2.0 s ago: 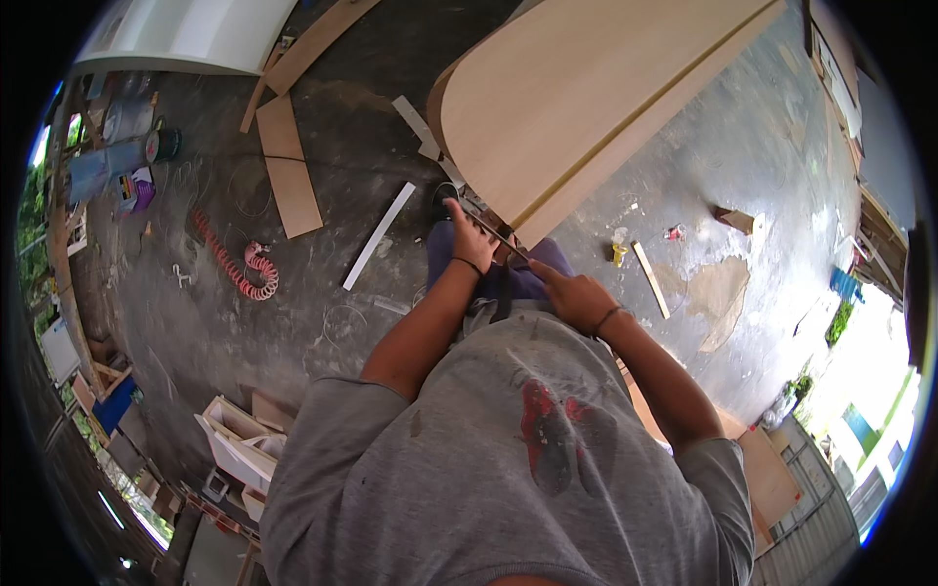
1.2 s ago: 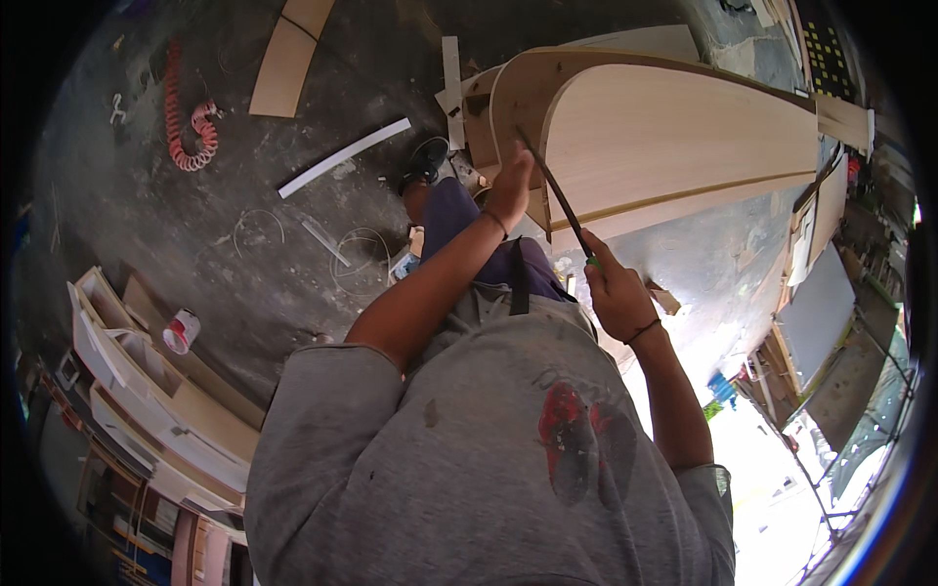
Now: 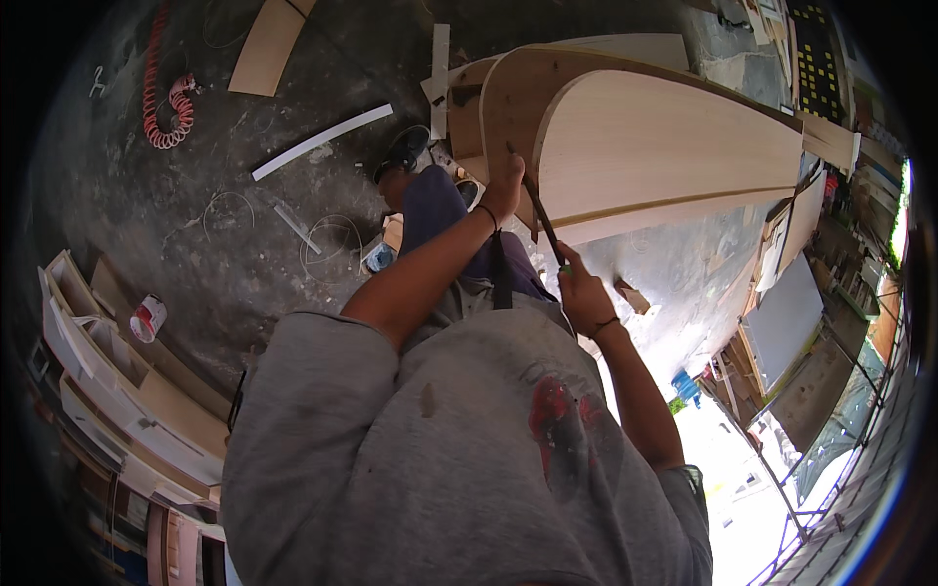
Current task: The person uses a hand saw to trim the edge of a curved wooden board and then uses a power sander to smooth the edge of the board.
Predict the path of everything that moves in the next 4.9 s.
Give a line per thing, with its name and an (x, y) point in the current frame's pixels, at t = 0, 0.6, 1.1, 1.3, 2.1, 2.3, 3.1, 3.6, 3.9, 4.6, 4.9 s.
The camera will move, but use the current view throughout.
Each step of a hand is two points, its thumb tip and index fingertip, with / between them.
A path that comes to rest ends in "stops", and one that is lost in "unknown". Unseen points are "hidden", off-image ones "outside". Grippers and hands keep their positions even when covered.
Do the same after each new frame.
long metal file with green handle: (544, 220) (582, 220) (616, 261) (618, 270) (615, 263) (619, 246) (590, 224) (581, 197) (569, 176) (580, 199) (554, 160)
left hand: (520, 166)/(519, 163) (521, 183)/(511, 184) (490, 166)/(482, 170) (471, 151)/(466, 160) (479, 147)/(474, 155) (450, 153)/(447, 154) (552, 229)/(537, 202) (541, 197)/(537, 182) (540, 193)/(540, 187) (542, 202)/(536, 184) (533, 183)/(530, 174)
right hand: (563, 275)/(563, 244) (583, 308)/(593, 274) (591, 325)/(606, 292) (587, 328)/(604, 296) (593, 330)/(611, 292) (613, 324)/(630, 289) (639, 265)/(627, 241) (608, 224)/(614, 217) (603, 200)/(599, 189) (608, 219)/(612, 215) (588, 179)/(589, 172)

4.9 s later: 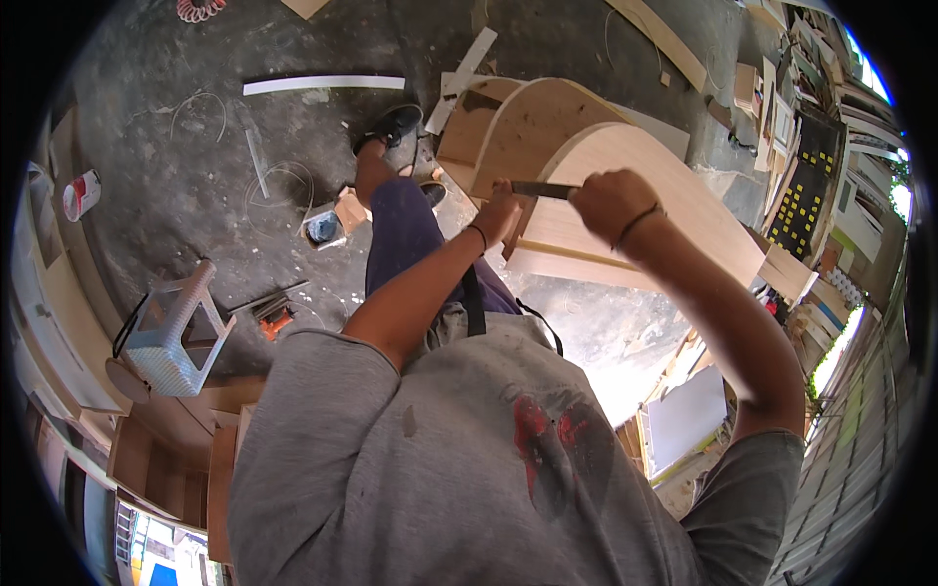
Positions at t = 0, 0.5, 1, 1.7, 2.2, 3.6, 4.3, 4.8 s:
long metal file with green handle: (554, 190) (566, 210) (595, 168) (519, 301) (492, 312) (483, 307) (483, 282) (483, 277)
left hand: (517, 206)/(515, 198) (524, 216)/(523, 198) (509, 145)/(508, 145) (484, 233)/(477, 231) (487, 269)/(485, 244) (491, 249)/(484, 238) (490, 177)/(486, 212) (491, 155)/(493, 198)
right hand: (591, 214)/(592, 210) (604, 227)/(608, 236) (630, 219)/(629, 209) (510, 377)/(525, 347) (500, 386)/(505, 359) (477, 374)/(487, 348) (485, 352)/(489, 327) (479, 337)/(485, 313)

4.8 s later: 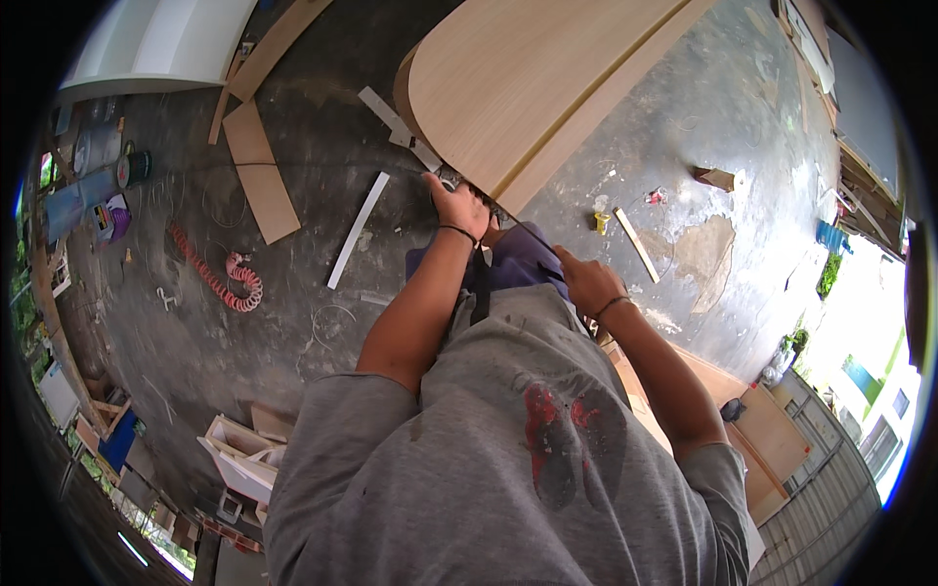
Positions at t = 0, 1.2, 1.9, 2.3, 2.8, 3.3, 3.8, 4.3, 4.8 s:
long metal file with green handle: (525, 229) (541, 241) (638, 225) (639, 214) (617, 192) (537, 166) (528, 151) (523, 152) (547, 128)
left hand: (422, 175)/(478, 173) (477, 202)/(486, 205) (477, 209)/(474, 213) (495, 205)/(494, 204) (507, 197)/(517, 196) (505, 207)/(491, 206) (495, 191)/(479, 189) (487, 194)/(479, 184) (507, 171)/(498, 162)
right hand: (565, 269)/(556, 247) (588, 278)/(578, 261) (674, 256)/(664, 241) (690, 236)/(672, 215) (686, 181)/(652, 172) (605, 140)/(567, 155) (587, 127)/(549, 141) (570, 129)/(540, 142) (594, 103)/(564, 112)

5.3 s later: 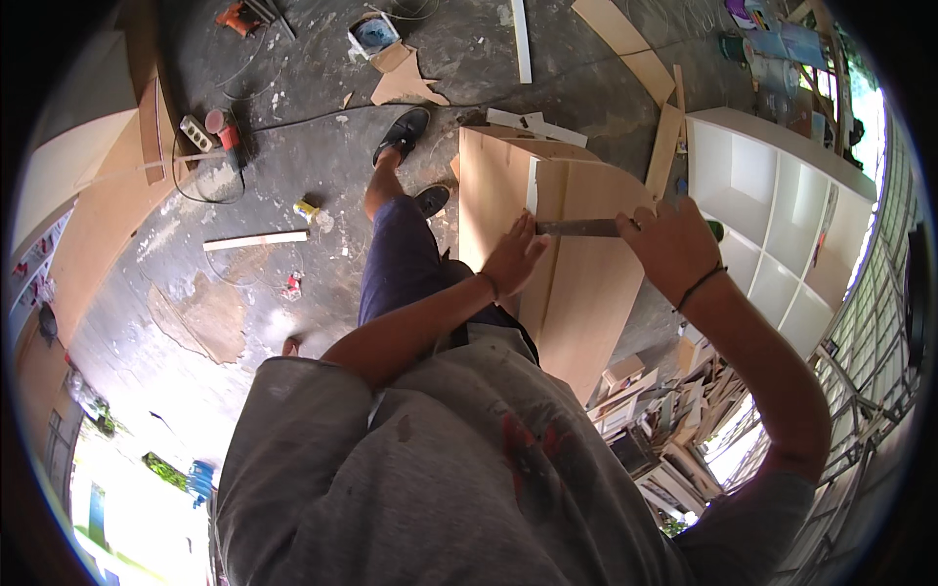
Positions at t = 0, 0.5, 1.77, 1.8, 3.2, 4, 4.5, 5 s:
long metal file with green handle: (604, 227) (557, 173) (562, 322) (557, 326) (508, 316) (485, 302) (488, 332) (488, 361)
left hand: (540, 244)/(527, 216) (537, 204)/(524, 198) (511, 127)/(506, 134) (507, 123)/(502, 130) (478, 180)/(501, 218) (471, 186)/(490, 217) (470, 220)/(492, 251) (482, 252)/(500, 277)
right hand: (641, 238)/(629, 219) (590, 152)/(587, 152) (548, 394)/(561, 370) (545, 399)/(558, 373) (517, 373)/(524, 346) (498, 355)/(501, 335) (498, 383)/(498, 366) (495, 401)/(498, 395)

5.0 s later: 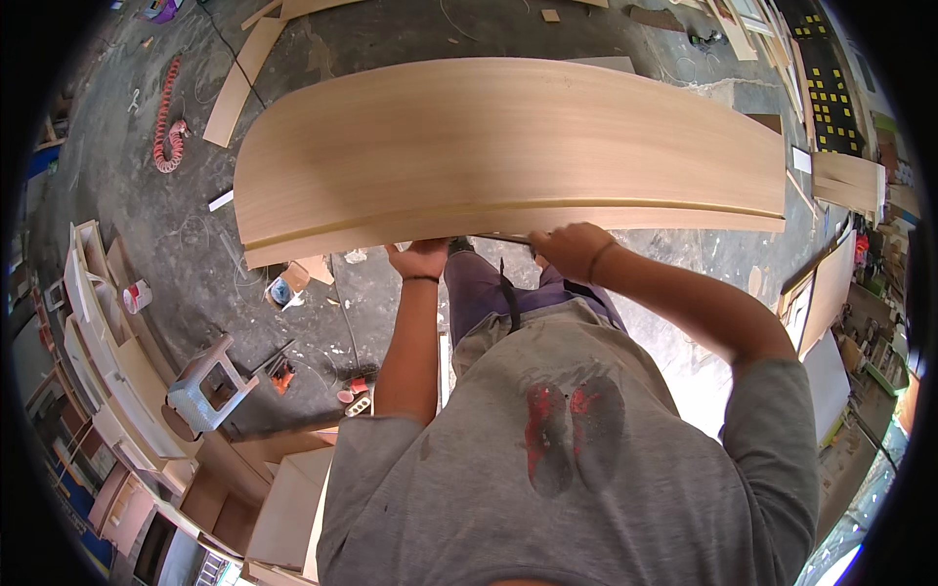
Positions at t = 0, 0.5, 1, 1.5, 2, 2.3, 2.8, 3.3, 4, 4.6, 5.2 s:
long metal file with green handle: (510, 239) (559, 246) (594, 249) (624, 243) (656, 241) (659, 247) (677, 247) (696, 244) (709, 237) (739, 247) (754, 238)
left hand: (386, 240)/(424, 210) (420, 244)/(461, 216) (453, 248)/(494, 220) (487, 240)/(529, 219) (532, 224)/(559, 211) (539, 228)/(570, 215) (560, 237)/(595, 222) (587, 233)/(615, 220) (623, 219)/(641, 209) (654, 230)/(674, 219) (678, 232)/(700, 220)
right hand: (549, 254)/(549, 242) (599, 257)/(596, 248) (640, 256)/(636, 251) (669, 254)/(667, 246) (690, 251)/(689, 244) (694, 254)/(695, 248) (719, 252)/(713, 247) (732, 250)/(727, 245) (737, 245)/(734, 241) (769, 253)/(764, 248) (779, 244)/(776, 242)

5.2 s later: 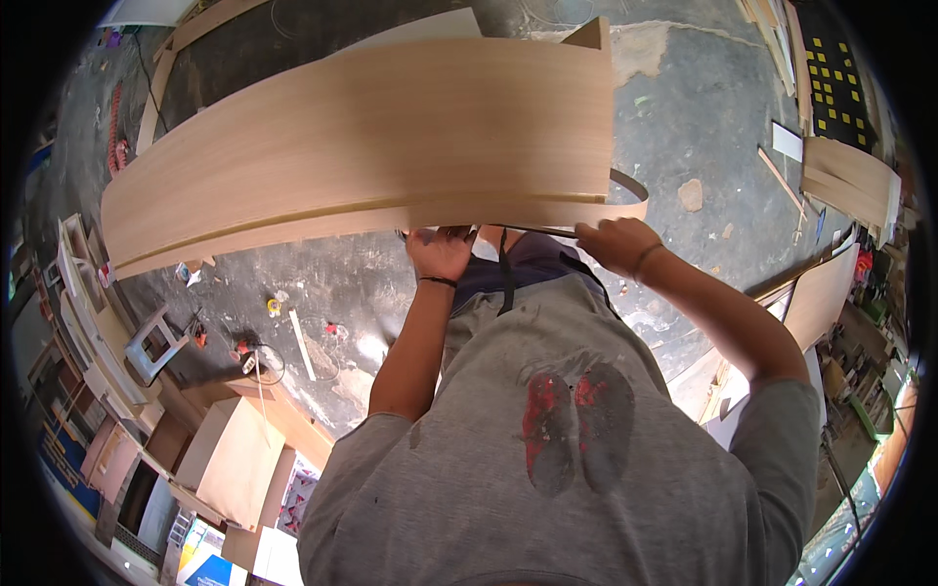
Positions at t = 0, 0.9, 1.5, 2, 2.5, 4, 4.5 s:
long metal file with green handle: (545, 231) (598, 228) (609, 240) (600, 234) (594, 231) (593, 242) (591, 242)
left hand: (412, 226)/(445, 208) (474, 207)/(497, 196) (491, 210)/(514, 198) (484, 206)/(508, 194) (479, 208)/(505, 190) (582, 208)/(594, 197) (584, 207)/(583, 202)
right hand: (584, 245)/(589, 240) (627, 243)/(633, 237) (643, 257)/(647, 252) (641, 254)/(636, 248) (640, 251)/(636, 246) (605, 286)/(600, 273) (601, 287)/(598, 274)

